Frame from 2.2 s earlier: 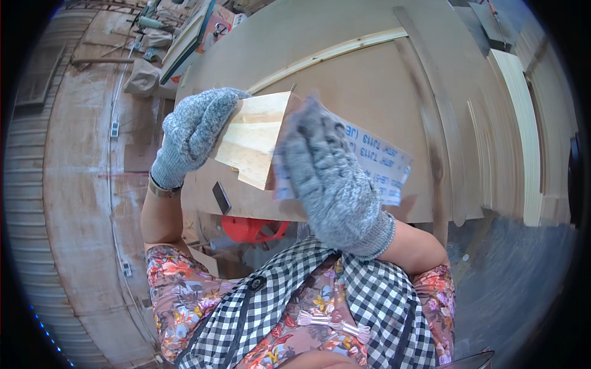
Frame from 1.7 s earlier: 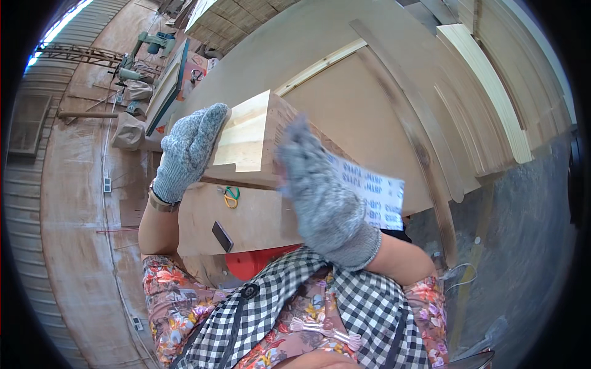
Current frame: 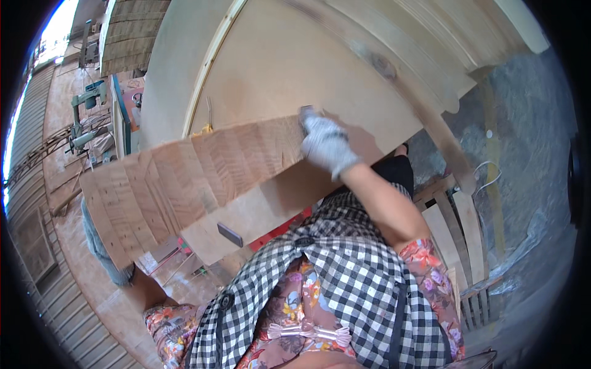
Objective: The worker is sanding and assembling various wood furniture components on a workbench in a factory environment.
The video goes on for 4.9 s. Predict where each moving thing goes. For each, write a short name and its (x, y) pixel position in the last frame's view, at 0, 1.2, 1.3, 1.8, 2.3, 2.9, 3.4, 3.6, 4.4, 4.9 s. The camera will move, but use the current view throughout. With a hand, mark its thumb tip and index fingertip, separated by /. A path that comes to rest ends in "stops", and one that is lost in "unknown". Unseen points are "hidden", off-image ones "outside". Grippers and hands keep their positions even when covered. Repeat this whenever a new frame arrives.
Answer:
stack of curved wooden boards: hidden (193, 185) (198, 182) (193, 161) (191, 157) (193, 165) (194, 171) (194, 173) (201, 168) (207, 164)
sandpaper sheet with blue-printed backing: (307, 115) (296, 113) (365, 185) (307, 142) (340, 148) (330, 107) (321, 120) (275, 121) (284, 152) (287, 138)
right hand: (306, 136)/(300, 112) (303, 137)/(294, 104) (317, 162)/(309, 127) (315, 161)/(311, 135) (338, 141)/(337, 127) (328, 119)/(328, 113) (321, 135)/(318, 124) (292, 152)/(277, 130) (278, 158)/(273, 148) (293, 153)/(277, 131)

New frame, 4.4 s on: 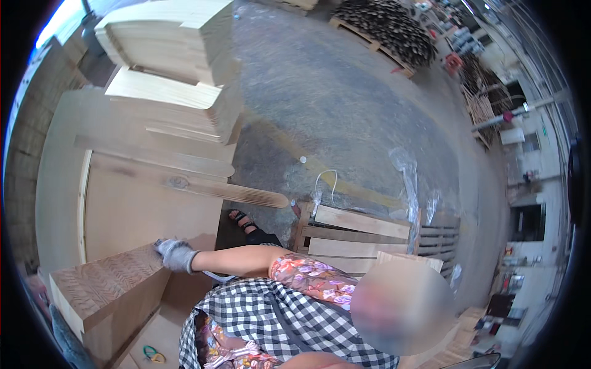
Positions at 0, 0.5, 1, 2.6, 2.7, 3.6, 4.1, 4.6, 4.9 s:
stack of curved wooden boards: (107, 282) (109, 278) (110, 266) (130, 322) (129, 320) (130, 319) (145, 311) (131, 268) (131, 268)
sandpaper sheet with blue-printed backing: (164, 247) (162, 234) (211, 228) (213, 236) (199, 237) (169, 231) (133, 220) (63, 229) (55, 201)
right hand: (162, 254)/(155, 247) (171, 245)/(152, 232) (173, 236)/(160, 223) (206, 258)/(175, 258) (200, 267)/(164, 269) (130, 255)/(131, 253) (125, 241)/(115, 239) (80, 219)/(69, 219) (100, 184)/(90, 175)

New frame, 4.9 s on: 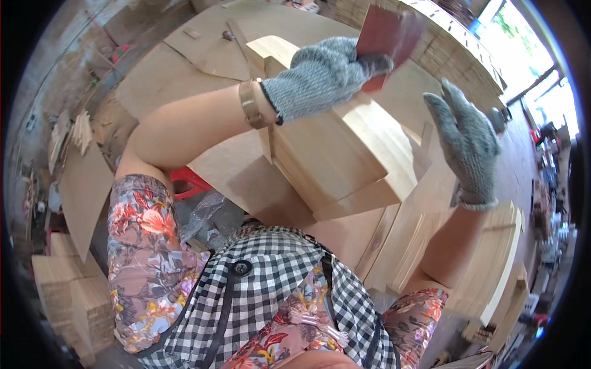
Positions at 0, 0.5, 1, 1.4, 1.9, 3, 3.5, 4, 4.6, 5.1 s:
stack of curved wooden boards: (332, 148) (348, 183) (384, 221) (389, 231) (389, 231) (395, 233) (395, 228) (397, 230) (398, 235) (406, 242)
sandpaper sheet with blue-printed backing: (388, 42) (330, 122) (320, 166) (335, 176) (346, 178) (337, 164) (327, 169) (324, 171) (334, 173) (336, 187)
left hand: (376, 83)/(370, 66) (351, 75)/(352, 54) (363, 188)/(380, 169) (362, 195)/(377, 187) (362, 189)/(376, 184) (345, 180)/(348, 176) (338, 190)/(349, 177) (347, 192)/(355, 180) (347, 194)/(355, 183) (366, 211)/(375, 198)
right hand: (426, 115)/(429, 100) (375, 202)/(404, 171) (398, 256)/(435, 231) (401, 272)/(439, 255) (398, 280)/(439, 265) (414, 288)/(453, 277) (421, 279)/(457, 266) (417, 284)/(453, 274) (415, 288)/(451, 275) (415, 288)/(451, 278)

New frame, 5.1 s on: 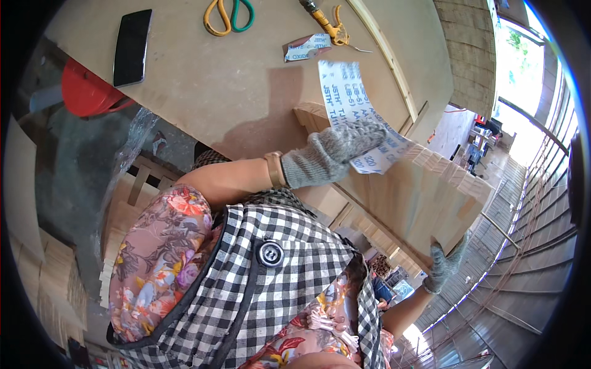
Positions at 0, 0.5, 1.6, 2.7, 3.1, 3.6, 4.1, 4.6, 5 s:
stack of curved wooden boards: (411, 189) (393, 171) (396, 171) (422, 145) (429, 132) (408, 114) (418, 115) (438, 134) (437, 123)
sandpaper sheet with blue-printed backing: (356, 115) (284, 58) (454, 113) outside outside stops
left hand: (356, 149)/(373, 131) (280, 83)/(287, 78) (384, 120)/(399, 117) outside (337, 15)/outside (295, 35)/(317, 7) outside (425, 113)/(475, 95) (448, 83)/(473, 51)
right hand: (432, 243)/(461, 225) (437, 243)/(465, 223) (423, 218)/(453, 198) (439, 196)/(471, 171) (445, 162)/(473, 135) (464, 220)/(489, 175) (433, 193)/(479, 166) (424, 191)/(484, 170) (416, 188)/(476, 178)

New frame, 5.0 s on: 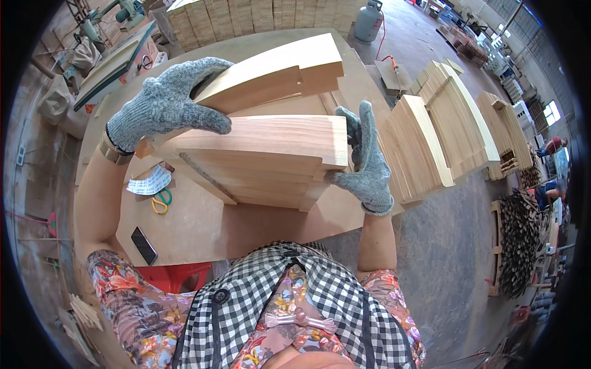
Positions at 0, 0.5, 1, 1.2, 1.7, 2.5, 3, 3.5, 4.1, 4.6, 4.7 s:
stack of curved wooden boards: (263, 148) (271, 152) (275, 158) (270, 158) (273, 156) (265, 155) (273, 157) (269, 150) (262, 155) (266, 163) (262, 161)
left hand: (225, 136)/(228, 73) (228, 153)/(250, 79) (222, 158)/(259, 92) (220, 156)/(253, 89) (230, 158)/(263, 91) (235, 147)/(260, 113) (267, 150)/(283, 89) (257, 135)/(275, 89) (251, 130)/(265, 100) (254, 130)/(266, 118) (256, 126)/(263, 114)
right hand: (321, 181)/(367, 104) (313, 186)/(352, 114) (319, 188)/(354, 116) (317, 185)/(352, 115) (339, 177)/(367, 105) (343, 141)/(354, 108) (355, 130)/(350, 119) (382, 140)/(362, 108) (476, 315)/(523, 273) (490, 335)/(524, 314) (492, 309)/(498, 241)

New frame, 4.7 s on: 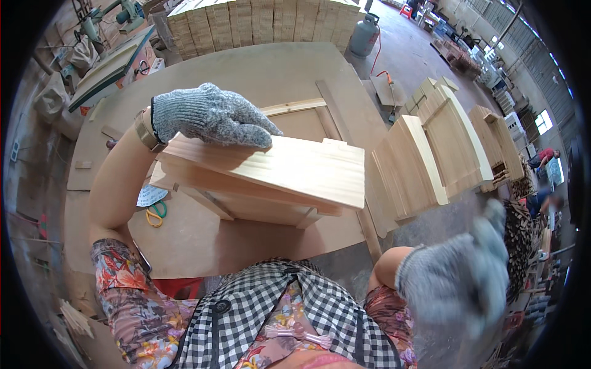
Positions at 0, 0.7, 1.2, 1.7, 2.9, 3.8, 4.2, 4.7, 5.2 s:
stack of curved wooden boards: (263, 175) (260, 180) (303, 172) (272, 163) (188, 173) (183, 180) (180, 181) (185, 175) (191, 173)
sandpaper sheet with blue-printed backing: (151, 195) (151, 195) (141, 190) (104, 159) (255, 176) (272, 148) (276, 187) (289, 191) (278, 203)
left hand: (262, 144)/(268, 132) (166, 91)/(184, 55) (173, 198)/(155, 184) (100, 164)/(98, 157) (169, 201)/(192, 131) (169, 211)/(185, 140) (171, 214)/(178, 147) (179, 202)/(190, 142) (186, 197)/(199, 141)
right hand: (478, 330)/(486, 270) (410, 155)/(402, 130) (442, 205)/(444, 196) (429, 184)/(425, 172) (249, 172)/(228, 132) (279, 166)/(258, 133) (260, 190)/(227, 164) (286, 195)/(253, 167) (252, 201)/(242, 170)

